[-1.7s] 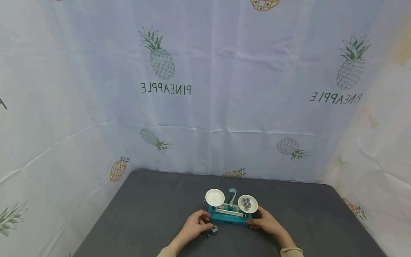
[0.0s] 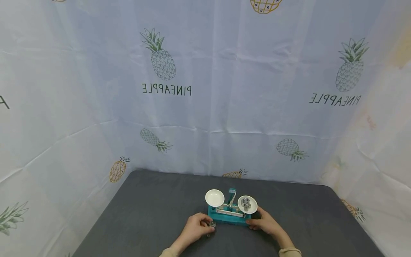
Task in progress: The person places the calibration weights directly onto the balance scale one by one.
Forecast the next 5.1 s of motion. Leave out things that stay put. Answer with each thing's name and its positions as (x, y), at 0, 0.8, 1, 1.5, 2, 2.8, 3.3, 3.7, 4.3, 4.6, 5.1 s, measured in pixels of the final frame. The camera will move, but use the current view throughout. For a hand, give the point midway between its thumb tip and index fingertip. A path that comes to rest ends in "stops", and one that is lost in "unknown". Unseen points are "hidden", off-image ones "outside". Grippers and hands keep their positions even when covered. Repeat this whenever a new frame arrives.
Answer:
large silver calibration weight: (213, 226) (212, 212) (211, 207) (213, 195) stops
left hand: (213, 230) (212, 217) (212, 211) (214, 199) (215, 196) (216, 197) (216, 197) (215, 198) (213, 205) (213, 214) (213, 228)

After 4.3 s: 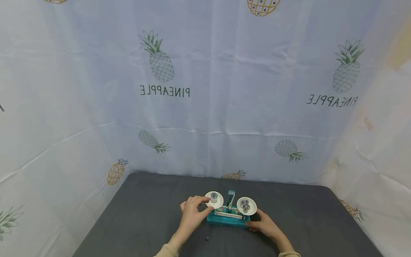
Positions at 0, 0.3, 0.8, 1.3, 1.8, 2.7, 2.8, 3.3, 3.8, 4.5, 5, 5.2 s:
small silver calibration weight: (207, 238) (207, 238) (207, 238) (207, 238) (207, 238) (207, 237) (207, 238) (204, 217) (209, 201) (213, 200) stops
left hand: (212, 206) (212, 216) (212, 229) (209, 241) (208, 243) (208, 244) (207, 243) (204, 222) (209, 205) (213, 203) stops

